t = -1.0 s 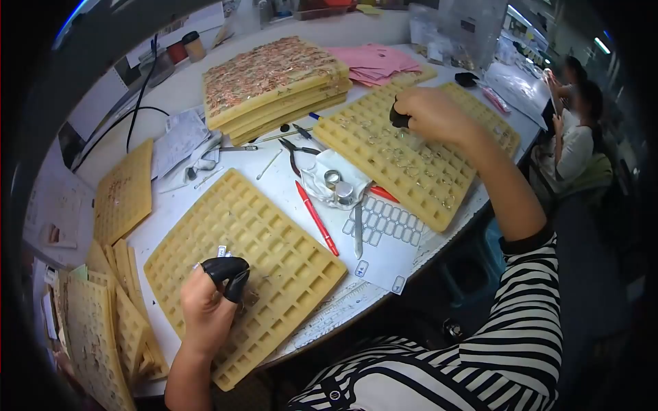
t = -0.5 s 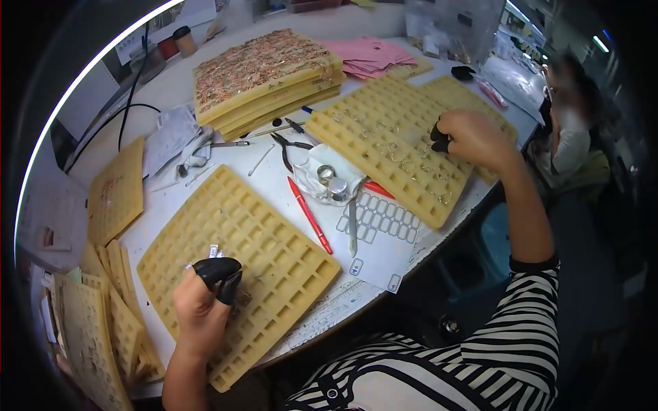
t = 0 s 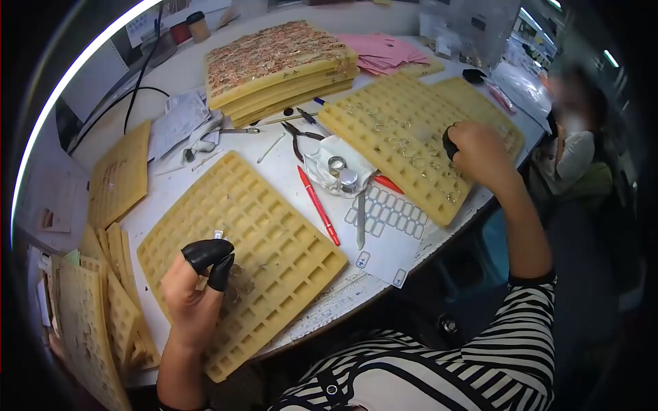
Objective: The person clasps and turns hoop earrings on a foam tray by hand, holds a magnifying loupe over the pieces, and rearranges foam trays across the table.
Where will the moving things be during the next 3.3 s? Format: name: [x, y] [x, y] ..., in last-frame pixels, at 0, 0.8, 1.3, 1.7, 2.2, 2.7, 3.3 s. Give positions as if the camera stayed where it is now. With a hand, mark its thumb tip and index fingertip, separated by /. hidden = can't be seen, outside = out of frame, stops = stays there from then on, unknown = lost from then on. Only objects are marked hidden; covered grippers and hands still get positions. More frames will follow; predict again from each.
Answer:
small silver hoop earring: hidden [241, 255] [244, 251] [248, 251] [250, 251] [253, 252] [259, 231]
left hand: [225, 262]/[225, 251] [236, 269]/[235, 250] [235, 267]/[232, 251] [235, 267]/[231, 254] [236, 269]/[231, 256] [237, 271]/[232, 258] [226, 260]/[224, 243]
right hand: [463, 152]/[459, 146] [267, 267]/[255, 254] [265, 258]/[257, 248] [266, 253]/[257, 244] [272, 250]/[256, 242] [274, 251]/[259, 242] [305, 238]/[302, 229]

